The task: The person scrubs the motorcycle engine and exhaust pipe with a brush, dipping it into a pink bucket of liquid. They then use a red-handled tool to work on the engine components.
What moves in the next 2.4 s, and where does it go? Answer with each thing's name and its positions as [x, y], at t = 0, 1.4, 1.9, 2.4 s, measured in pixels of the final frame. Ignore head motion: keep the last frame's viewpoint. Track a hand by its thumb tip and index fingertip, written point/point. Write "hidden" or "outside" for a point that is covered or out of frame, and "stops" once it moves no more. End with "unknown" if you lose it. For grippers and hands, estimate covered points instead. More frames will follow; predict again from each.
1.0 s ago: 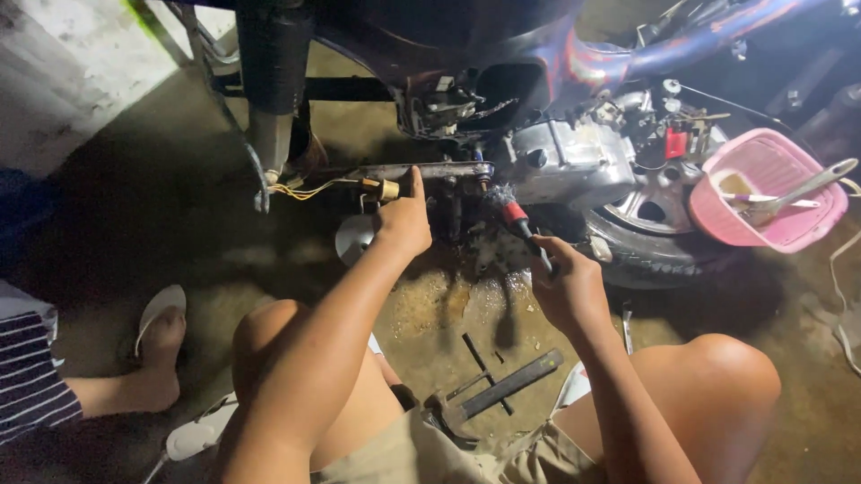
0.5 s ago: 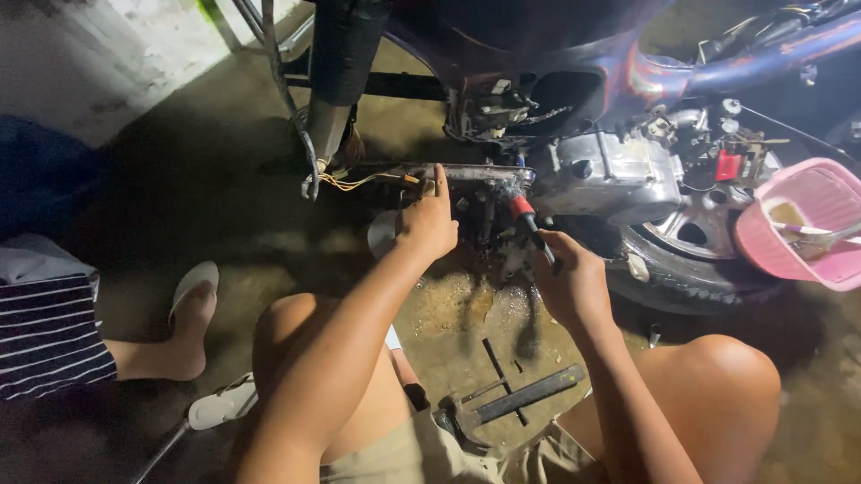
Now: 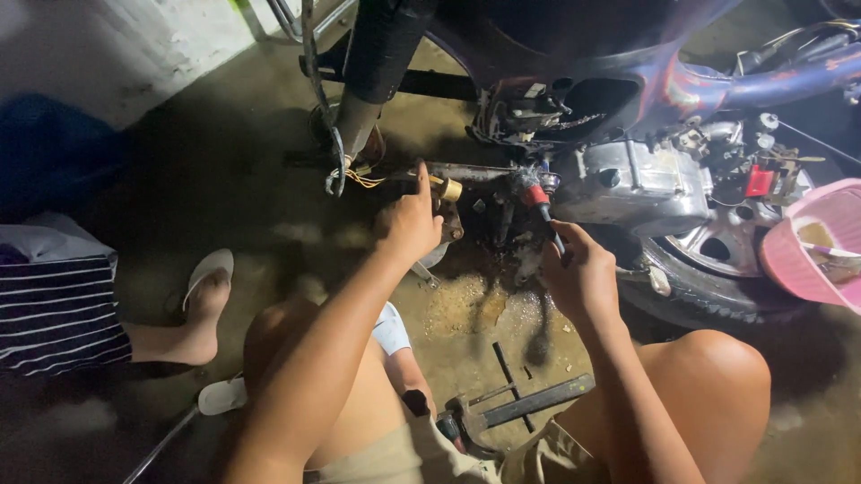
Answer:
red and black detailing brush: [543, 210] [537, 208] [716, 199] [850, 258]
left hand: [440, 221]/[418, 165] [432, 207]/[410, 163] [422, 218]/[400, 174] [612, 254]/[600, 228]
right hand: [551, 250]/[552, 224] [547, 249]/[547, 220] [728, 248]/[730, 224] outside/[860, 264]

